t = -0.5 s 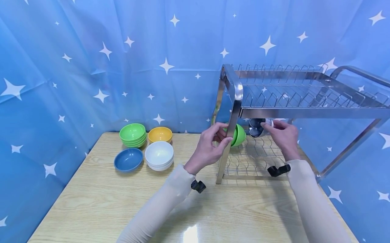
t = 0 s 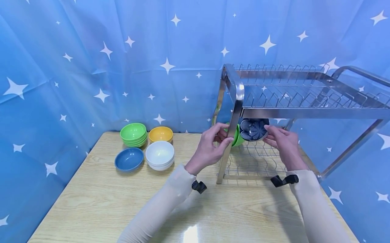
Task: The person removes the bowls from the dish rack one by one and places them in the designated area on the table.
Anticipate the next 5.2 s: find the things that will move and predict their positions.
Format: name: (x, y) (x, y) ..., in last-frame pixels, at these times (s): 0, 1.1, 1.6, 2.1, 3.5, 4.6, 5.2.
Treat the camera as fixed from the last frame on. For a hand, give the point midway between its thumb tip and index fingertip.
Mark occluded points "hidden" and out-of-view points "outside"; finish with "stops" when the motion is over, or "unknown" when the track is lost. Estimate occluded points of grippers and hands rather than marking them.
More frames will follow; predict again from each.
dark blue patterned bowl: (254, 129) (260, 143) (248, 152) (231, 167) (201, 149) (195, 135) (191, 142)
left hand: (238, 134) (236, 136) (219, 148) (223, 180) (200, 165) (202, 145) (199, 152)
right hand: (271, 127) (279, 139) unknown

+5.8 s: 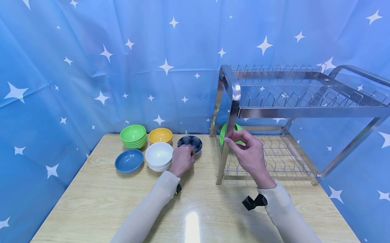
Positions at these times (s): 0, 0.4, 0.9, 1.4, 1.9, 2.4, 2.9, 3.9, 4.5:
left hand: (198, 155) (198, 155) (204, 147) (216, 143) (233, 139) (237, 131) stops
right hand: (232, 138) (232, 138) (232, 138) (233, 139) (239, 133) (246, 124) (248, 128) (246, 134) (250, 133)

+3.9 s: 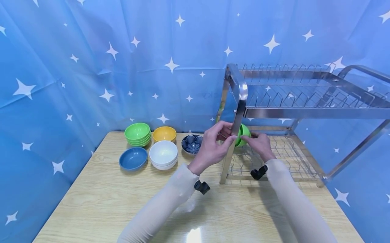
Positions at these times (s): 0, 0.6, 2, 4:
green plastic bowl: (243, 135) (247, 133) (251, 127) hidden
left hand: (242, 132) (241, 133) (241, 135) (227, 185)
right hand: (251, 134) (255, 134) (266, 129) unknown

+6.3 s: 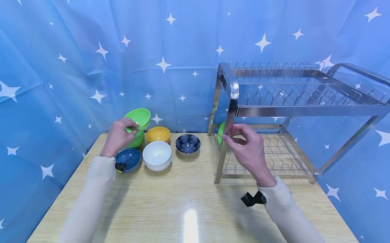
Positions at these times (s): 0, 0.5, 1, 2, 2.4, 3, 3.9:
green plastic bowl: (138, 119) (129, 128) (131, 131) stops
left hand: (142, 129) (135, 135) (138, 137) (162, 124) (184, 134) (212, 140) (232, 129)
right hand: (230, 133) (230, 134) (231, 134) (231, 134) (230, 134) (238, 128) (238, 124)

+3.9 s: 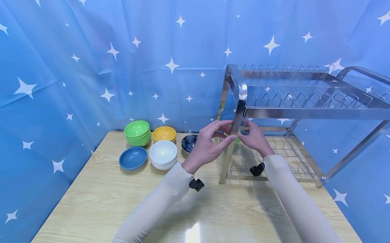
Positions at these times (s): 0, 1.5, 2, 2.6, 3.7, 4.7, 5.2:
green plastic bowl: (233, 135) (242, 131) (246, 129) (251, 138) (246, 160) (219, 162) (200, 140)
left hand: (239, 130) (240, 132) (240, 131) (240, 132) (226, 160) (215, 181) (197, 158)
right hand: (244, 125) (247, 130) (258, 128) (269, 140) (260, 158) (238, 159) (249, 141)

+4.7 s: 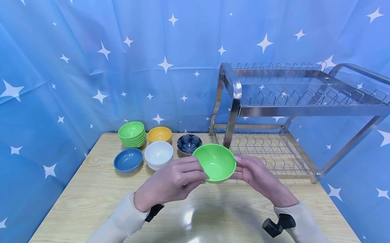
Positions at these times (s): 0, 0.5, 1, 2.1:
green plastic bowl: (214, 163) (193, 141) (164, 123) hidden
left hand: (211, 181) (193, 158) (169, 136) unknown
right hand: (234, 158) (244, 140) (236, 132) unknown

